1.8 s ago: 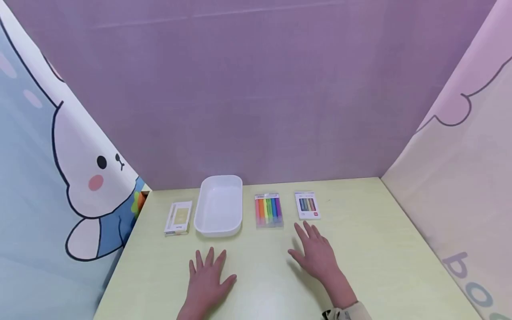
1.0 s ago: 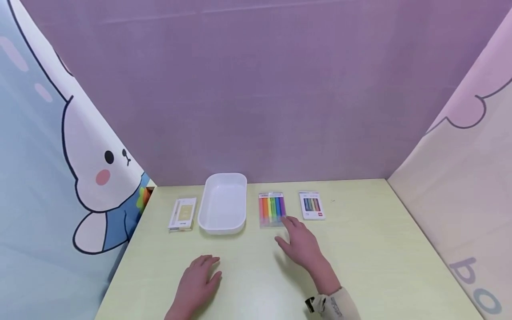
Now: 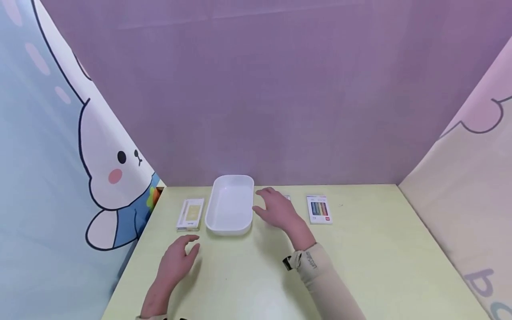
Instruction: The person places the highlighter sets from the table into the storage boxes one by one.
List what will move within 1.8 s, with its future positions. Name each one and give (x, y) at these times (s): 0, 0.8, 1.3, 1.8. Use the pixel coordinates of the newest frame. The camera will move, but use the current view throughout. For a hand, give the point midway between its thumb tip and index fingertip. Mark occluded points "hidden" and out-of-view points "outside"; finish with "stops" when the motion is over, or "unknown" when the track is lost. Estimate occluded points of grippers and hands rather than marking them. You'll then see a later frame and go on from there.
left hand: (196, 242) (188, 224) (186, 217) (189, 211)

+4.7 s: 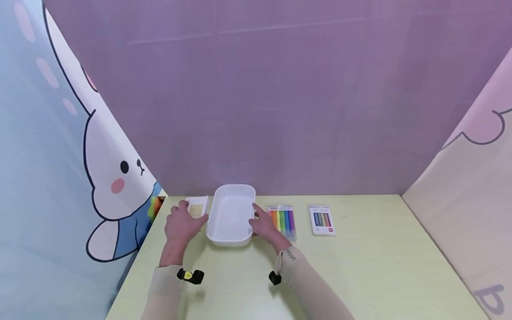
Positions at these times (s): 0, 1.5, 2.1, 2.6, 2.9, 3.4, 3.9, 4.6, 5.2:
white and yellow highlighter box: (194, 211) (227, 206) (235, 223) stops
left hand: (194, 209) (226, 204) (227, 200) (207, 205) (203, 210) (207, 210) stops

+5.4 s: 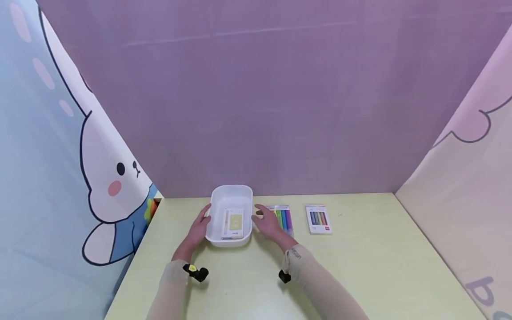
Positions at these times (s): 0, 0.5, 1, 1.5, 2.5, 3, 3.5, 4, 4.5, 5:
clear pack of rainbow highlighters: (278, 221) (278, 221) (278, 221) (278, 221) (275, 217) (272, 210) (261, 203) (249, 205) (235, 206) (230, 210)
right hand: (252, 211) (265, 215) (271, 220) (272, 220) (270, 216) (266, 209) (254, 203) (242, 204) (228, 205) (221, 207)

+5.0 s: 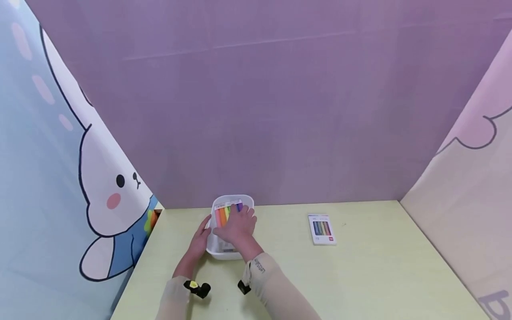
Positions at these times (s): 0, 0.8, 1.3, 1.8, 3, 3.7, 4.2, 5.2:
clear pack of rainbow highlighters: (230, 220) (233, 230) stops
white box of multicolor markers: (322, 229) (322, 229) (322, 229) (322, 229) (322, 229) (322, 229) (318, 228) (290, 211)
right hand: (222, 218) (232, 219) (252, 214) (274, 219) (313, 229) (316, 229) (313, 228) (285, 214)

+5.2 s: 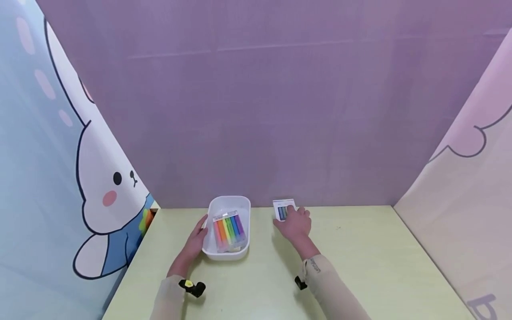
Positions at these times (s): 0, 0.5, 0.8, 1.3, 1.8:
white box of multicolor markers: (286, 212) (268, 205) (255, 205) (242, 210) (234, 212)
right hand: (280, 216) (263, 207) (249, 207) (236, 210) (228, 214)

